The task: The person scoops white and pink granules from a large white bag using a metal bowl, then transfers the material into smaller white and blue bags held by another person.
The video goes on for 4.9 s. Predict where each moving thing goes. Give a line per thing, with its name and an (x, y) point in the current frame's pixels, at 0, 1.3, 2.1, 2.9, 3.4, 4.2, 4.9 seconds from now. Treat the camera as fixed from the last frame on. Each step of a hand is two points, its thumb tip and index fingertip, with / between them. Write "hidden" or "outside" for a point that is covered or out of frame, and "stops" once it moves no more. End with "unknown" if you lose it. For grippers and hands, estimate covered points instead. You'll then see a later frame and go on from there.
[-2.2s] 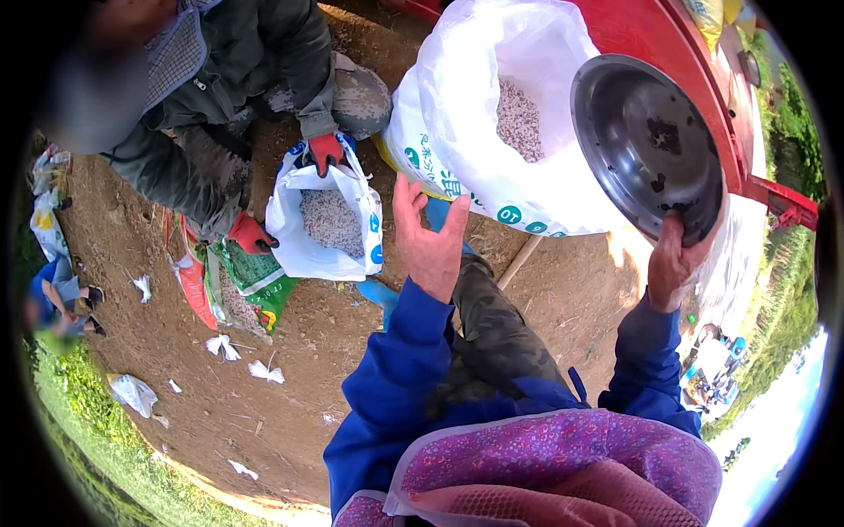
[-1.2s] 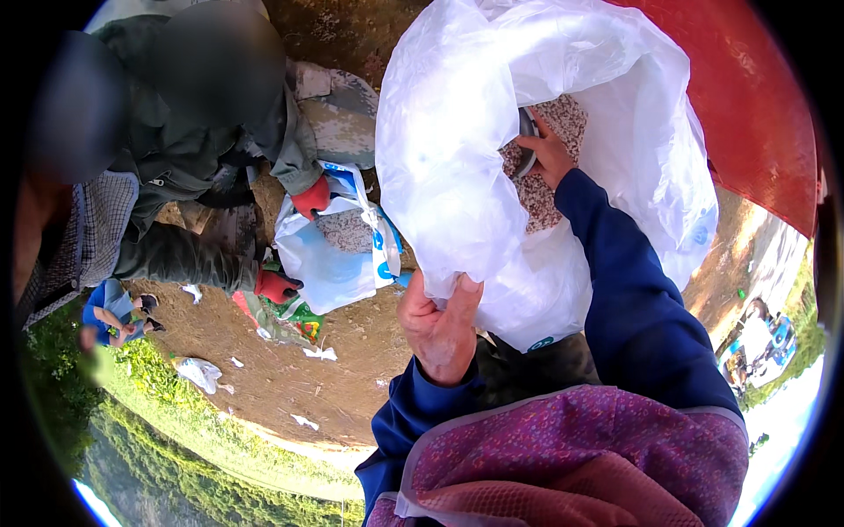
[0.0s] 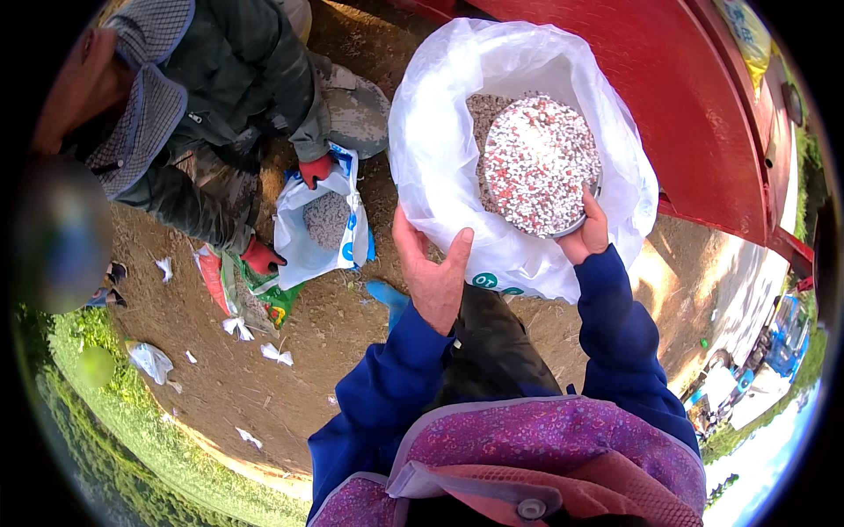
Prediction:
metal bowl: (542, 167) (318, 231) (584, 208) (519, 135) (483, 167) (525, 161) (521, 238)
left hand: (472, 232)/(415, 196) (368, 280)/(370, 275) (459, 252)/(403, 215) (461, 207)/(445, 191) (472, 207)/(465, 204) (479, 216)/(453, 199) (400, 279)/(373, 265)
right hand: (585, 186)/(561, 173) (339, 238)/(316, 221) (627, 249)/(636, 210) (521, 148)/(528, 123) (489, 159)/(480, 161) (564, 169)/(541, 161) (562, 269)/(531, 240)

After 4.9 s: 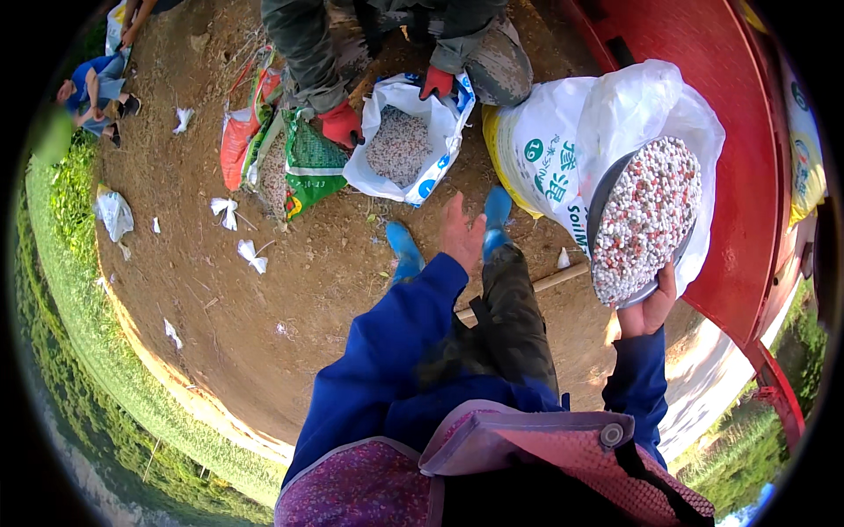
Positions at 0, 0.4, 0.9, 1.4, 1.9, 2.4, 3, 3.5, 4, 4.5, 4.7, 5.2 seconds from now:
metal bowl: (642, 221) (433, 164) (401, 137) (658, 243) (611, 143) (586, 163) (583, 150) (616, 166) (660, 210) (532, 200) (439, 165) (401, 139)
left hand: (486, 218)/(461, 194) (422, 211)/(406, 186) (424, 215)/(418, 197) (488, 207)/(460, 174) (624, 150)/(596, 119) (614, 150)/(605, 145) (619, 148)/(608, 143) (620, 173)/(594, 134) (580, 212)/(549, 163) (449, 204)/(424, 177) (432, 211)/(420, 188) (424, 217)/(417, 199)
right hand: (664, 256)/(648, 226) (459, 172)/(458, 162) (420, 159)/(411, 127) (655, 289)/(681, 281) (617, 163)/(624, 137) (590, 157)/(601, 150) (598, 151)/(584, 146) (641, 190)/(626, 177) (681, 244)/(666, 223) (564, 229)/(542, 207) (468, 177)/(466, 169) (419, 157)/(408, 126)

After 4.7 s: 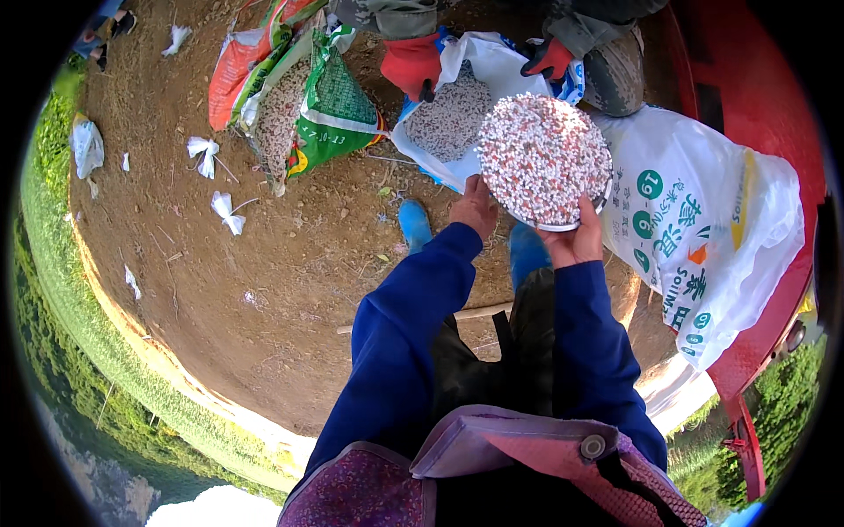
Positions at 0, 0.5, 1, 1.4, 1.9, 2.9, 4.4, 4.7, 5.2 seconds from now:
metal bowl: (545, 162) (494, 109) (685, 260) (744, 277) (677, 203) (693, 211) (536, 146) (493, 103) (580, 189)
left hand: (492, 207)/(484, 174) (486, 213)/(482, 189) (542, 232)/(519, 190) (745, 281)/(741, 207) (733, 251)/(725, 235) (741, 260)/(733, 235) (493, 211)/(487, 171) (487, 220)/(476, 178) (489, 245)/(477, 199)
right hand: (583, 193)/(574, 178) (510, 140)/(514, 96) (689, 325)/(718, 310) (739, 309)/(765, 285) (667, 214)/(687, 201) (705, 222)/(694, 206) (570, 174)/(571, 162) (506, 138)/(522, 97) (610, 257)/(653, 225)

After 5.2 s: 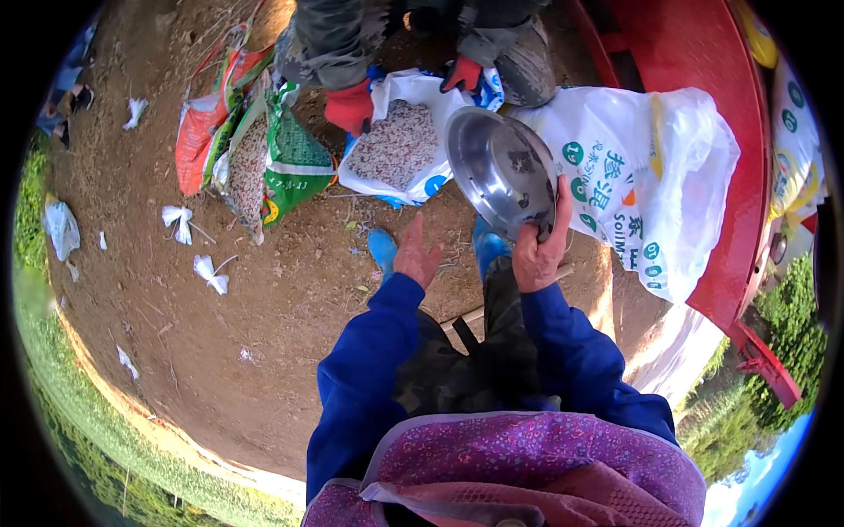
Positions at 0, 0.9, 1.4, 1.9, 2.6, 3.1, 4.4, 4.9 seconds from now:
metal bowl: (502, 174) (612, 162) (585, 183) (605, 161) (662, 211) (651, 240) (527, 162) (706, 228)
left hand: (448, 246)/(428, 210) (659, 174)/(649, 171) (665, 192)/(655, 182) (668, 185)/(657, 174) (663, 238)/(651, 180) (477, 201)/(448, 171) (453, 223)/(438, 191) (667, 207)/(638, 156)
right hand: (545, 221)/(571, 183) (611, 184)/(621, 161) (594, 176)/(591, 170) (620, 162)/(605, 153) (681, 239)/(667, 222) (669, 268)/(651, 241) (556, 205)/(577, 170) (710, 261)/(729, 228)

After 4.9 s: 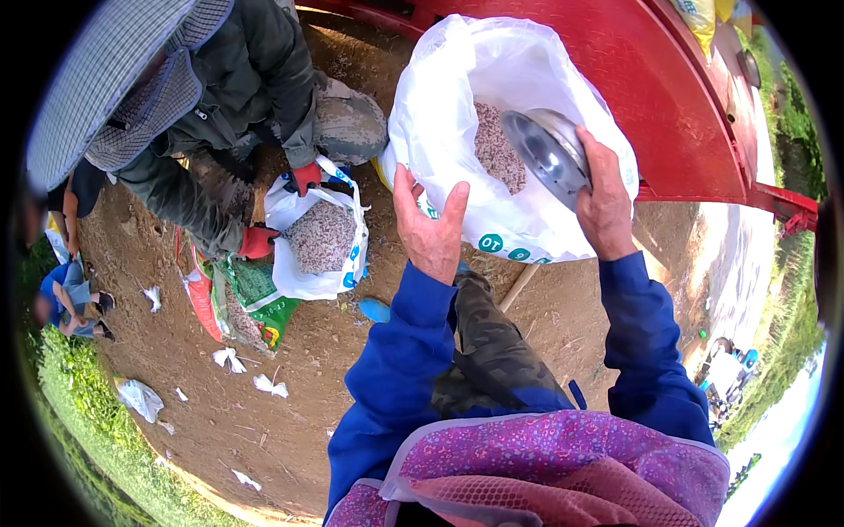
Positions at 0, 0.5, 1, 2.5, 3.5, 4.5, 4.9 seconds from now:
metal bowl: (549, 159) (485, 135) hidden (524, 184) (311, 241) (485, 139) (488, 163)
left hand: (460, 191)/(403, 170) (438, 183)/(434, 186) (455, 181)/(444, 179) (385, 267)/(361, 260) (367, 288)/(363, 281) (455, 165)/(411, 151) (436, 189)/(430, 191)
right hand: (591, 186)/(578, 133) (492, 149)/(494, 122) (456, 157)/(454, 154) (566, 207)/(531, 190) (335, 247)/(311, 229) (499, 153)/(487, 125) (483, 159)/(493, 138)

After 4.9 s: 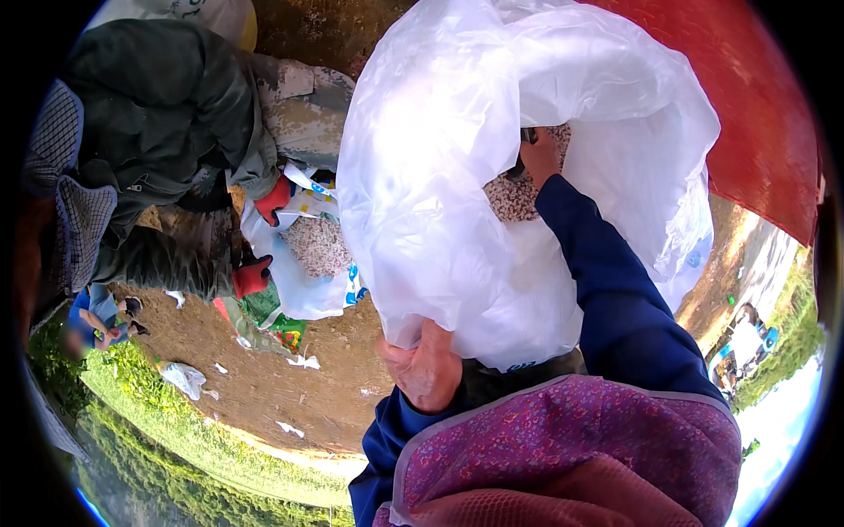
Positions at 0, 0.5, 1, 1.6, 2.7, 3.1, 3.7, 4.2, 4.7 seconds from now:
metal bowl: (522, 148) (503, 189) (511, 155) (635, 225) (306, 258) (306, 307) (537, 174) hidden hidden
left hand: (438, 309)/(431, 296) (462, 319)/(448, 291) (443, 311)/(422, 281) (473, 348)/(411, 316) (381, 301)/(375, 294) (386, 308)/(368, 290) (466, 299)/(373, 251) (446, 297)/(430, 280) (458, 317)/(448, 297)
right hand: (517, 144)/(529, 112) (491, 159)/(481, 156) (545, 151)/(519, 143) (665, 272)/(638, 237) (332, 263)/(302, 248) (351, 324)/(308, 313) (569, 189)/(551, 140) (522, 135)/(530, 111) (480, 160)/(475, 157)

